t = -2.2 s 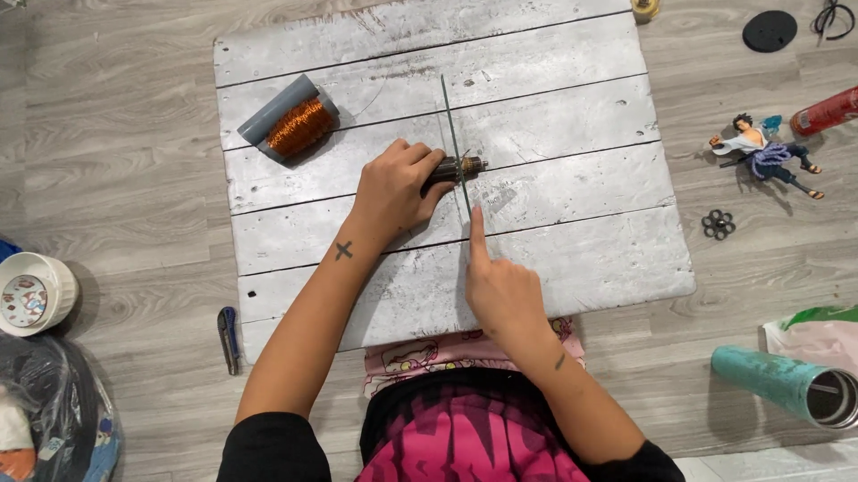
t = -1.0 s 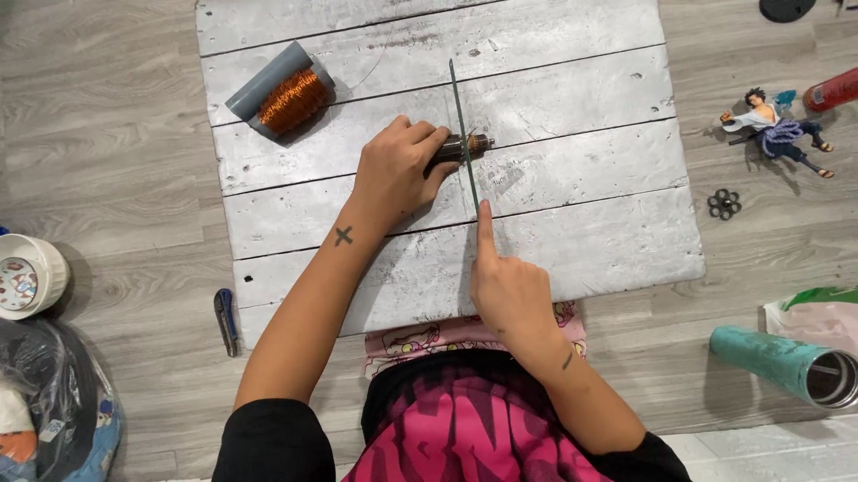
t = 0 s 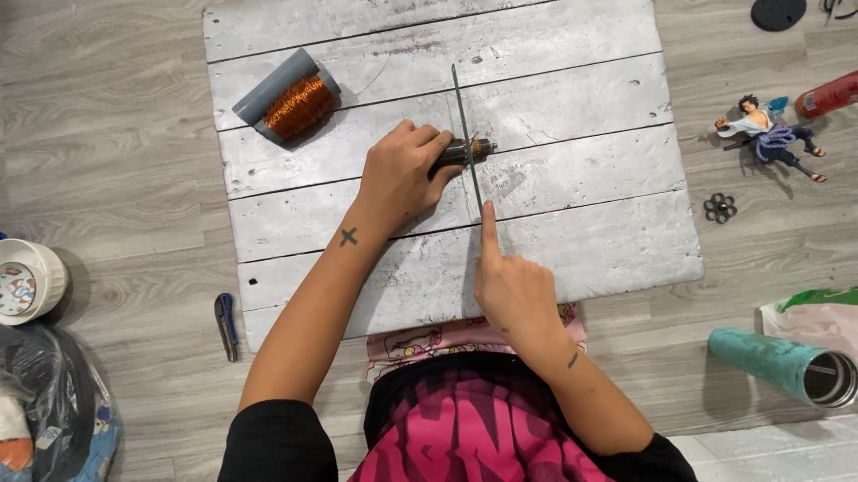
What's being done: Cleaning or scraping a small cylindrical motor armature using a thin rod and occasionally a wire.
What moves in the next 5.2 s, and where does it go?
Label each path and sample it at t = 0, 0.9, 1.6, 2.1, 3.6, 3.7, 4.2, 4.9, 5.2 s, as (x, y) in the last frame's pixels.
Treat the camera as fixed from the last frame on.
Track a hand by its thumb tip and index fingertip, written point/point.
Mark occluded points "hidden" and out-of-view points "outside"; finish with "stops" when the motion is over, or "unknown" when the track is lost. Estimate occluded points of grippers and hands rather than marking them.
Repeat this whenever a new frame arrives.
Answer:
teal hacksaw blade: (476, 181) (470, 149) (480, 191) (476, 179) (472, 164) (477, 181) (481, 191) (476, 160) (477, 174)
right hand: (493, 256)/(493, 196) (485, 234)/(485, 173) (493, 266)/(495, 204) (491, 257)/(491, 195) (488, 244)/(487, 183) (492, 255)/(490, 195) (498, 262)/(495, 200) (493, 233)/(491, 173) (498, 249)/(496, 187)

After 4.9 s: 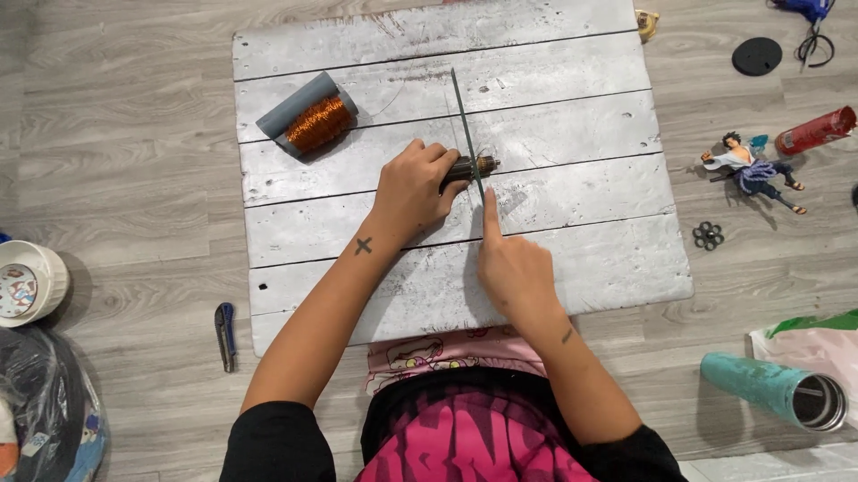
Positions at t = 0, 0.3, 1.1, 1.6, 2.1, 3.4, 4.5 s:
teal hacksaw blade: (479, 177) (480, 189) (486, 203) (488, 211) (486, 206) (479, 176) (478, 165)
right hand: (493, 245)/(492, 189) (498, 259)/(497, 201) (504, 268)/(500, 210) (506, 281)/(500, 221) (506, 280)/(501, 218) (497, 246)/(495, 189) (496, 234)/(492, 176)

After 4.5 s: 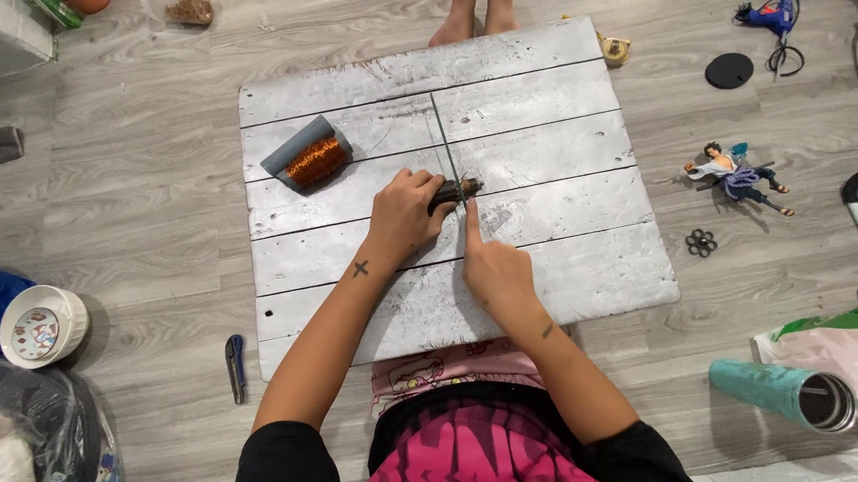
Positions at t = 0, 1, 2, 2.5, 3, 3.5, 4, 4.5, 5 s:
teal hacksaw blade: (460, 190) (469, 202) (467, 213) (470, 212) (467, 206) (457, 182) (465, 198) (475, 224) (476, 227)
right hand: (481, 253)/(474, 200) (494, 267)/(484, 213) (491, 279)/(477, 223) (495, 275)/(480, 220) (493, 268)/(478, 214) (484, 241)/(468, 187) (492, 260)/(475, 205) (500, 283)/(482, 227) (499, 284)/(485, 231)

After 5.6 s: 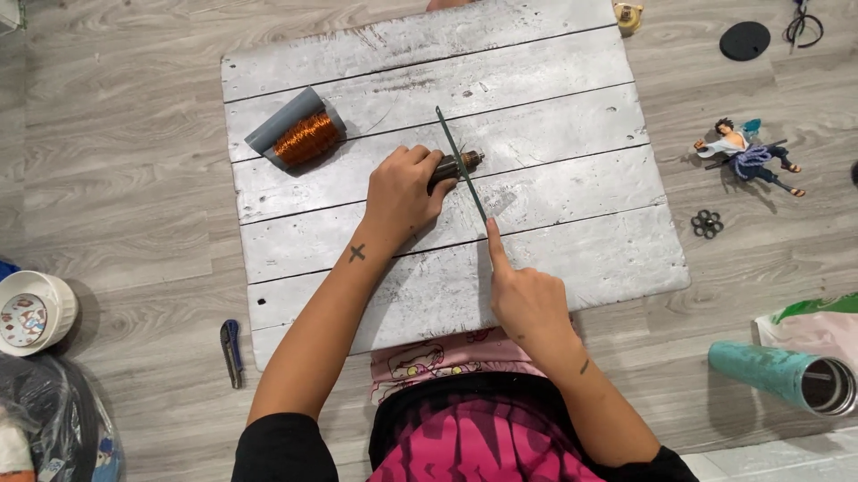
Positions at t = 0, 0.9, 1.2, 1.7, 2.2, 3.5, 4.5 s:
small cylindrical motor armature: (446, 167) (447, 167) (446, 169) (449, 171) (454, 173) (458, 189) (454, 193)
teal hacksaw blade: (481, 212) (465, 175) (474, 197) (527, 208) (526, 194) stops
left hand: (452, 181)/(440, 156) (452, 182)/(438, 157) (453, 182)/(439, 158) (456, 185)/(439, 158) (458, 184)/(447, 153) (465, 198)/(453, 169) (456, 204)/(455, 174)
right hand: (504, 272)/(489, 216) (492, 244)/(474, 188) (500, 255)/(480, 200) (544, 265)/(535, 215) (468, 182)/(464, 155) (474, 166)/(471, 173) (492, 144)/(490, 146)

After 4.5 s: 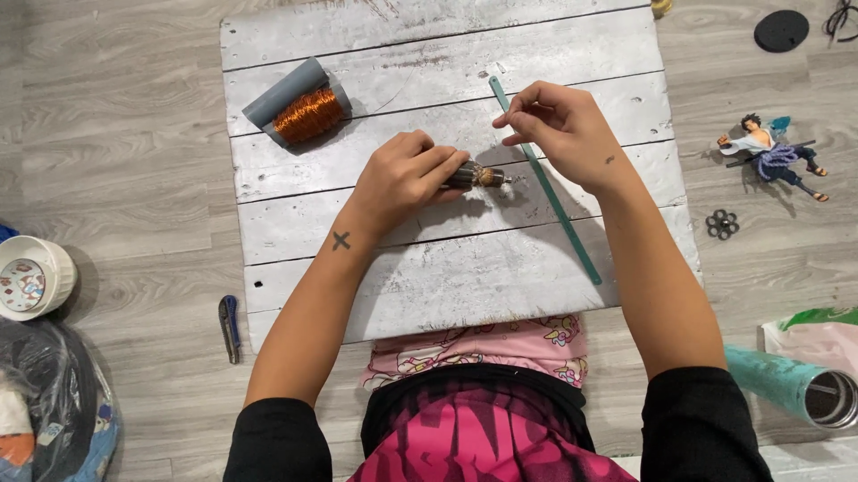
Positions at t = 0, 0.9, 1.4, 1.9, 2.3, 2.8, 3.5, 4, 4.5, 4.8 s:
right hand: (510, 123)/(508, 124) (500, 130)/(495, 122) (478, 178)/(476, 165) (478, 173)/(476, 173) (481, 160)/(479, 164) (489, 158)/(478, 160) (489, 159)/(481, 154) (482, 162)/(486, 167) (516, 130)/(510, 130) (484, 166)/(478, 146)

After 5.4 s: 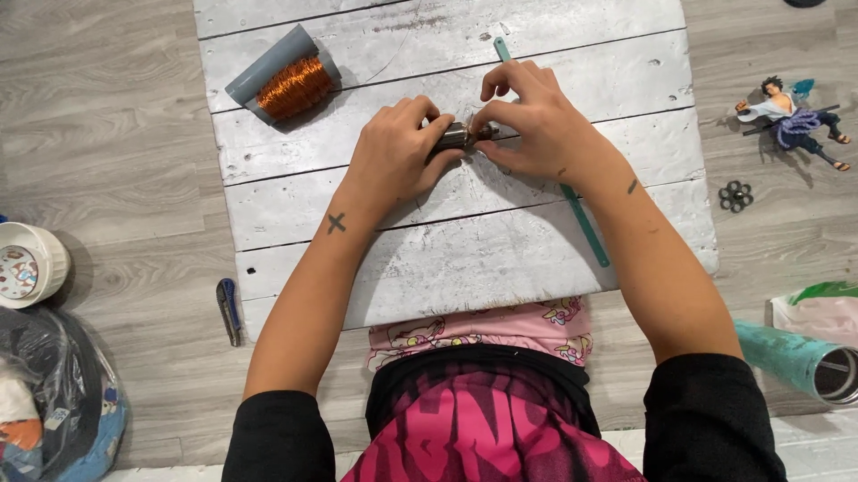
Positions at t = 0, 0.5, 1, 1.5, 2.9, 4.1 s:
right hand: (483, 143)/(481, 132) (477, 141)/(477, 131) (479, 138)/(479, 129) (479, 130)/(479, 128) (480, 144)/(475, 134) (590, 247)/(591, 209)

